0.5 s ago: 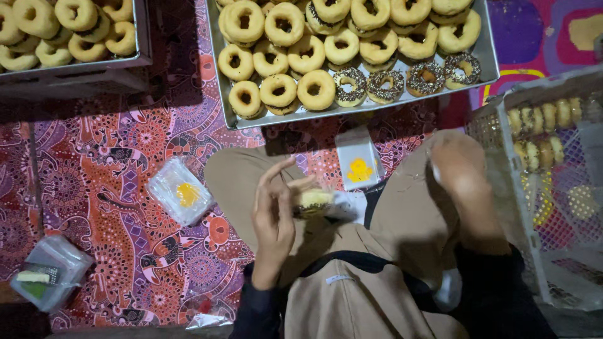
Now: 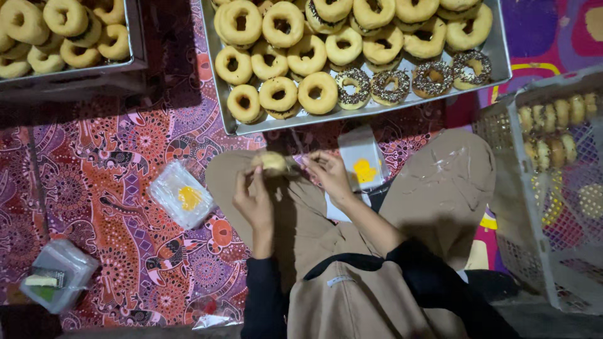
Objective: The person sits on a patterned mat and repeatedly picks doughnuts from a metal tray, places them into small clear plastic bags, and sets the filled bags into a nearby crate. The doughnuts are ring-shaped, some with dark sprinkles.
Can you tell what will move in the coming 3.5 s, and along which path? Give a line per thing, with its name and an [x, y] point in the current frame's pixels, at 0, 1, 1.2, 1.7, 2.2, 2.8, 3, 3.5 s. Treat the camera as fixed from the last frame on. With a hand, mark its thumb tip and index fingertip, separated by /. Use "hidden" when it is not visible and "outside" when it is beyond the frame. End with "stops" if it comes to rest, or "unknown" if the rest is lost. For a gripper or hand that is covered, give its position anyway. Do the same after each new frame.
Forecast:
ring doughnut in clear wrapper: [270, 164] [268, 186] [287, 175] [296, 160] [309, 142] stops
clear plastic bag with yellow print: hidden hidden hidden hidden [380, 200] [365, 197] [368, 183] [485, 171]
left hand: [258, 169]/[258, 168] [252, 187]/[250, 193] [274, 173]/[267, 179] [317, 151]/[303, 147] [374, 165]/[380, 161] [360, 182]/[361, 181] [399, 201]/[400, 197] [371, 147]/[364, 140]
right hand: [308, 163]/[308, 161] [284, 182]/[287, 189] [351, 145]/[352, 146] [392, 107]/[403, 105] [387, 181]/[406, 139] [366, 215]/[362, 205] [368, 218]/[368, 204] [478, 198]/[483, 168]

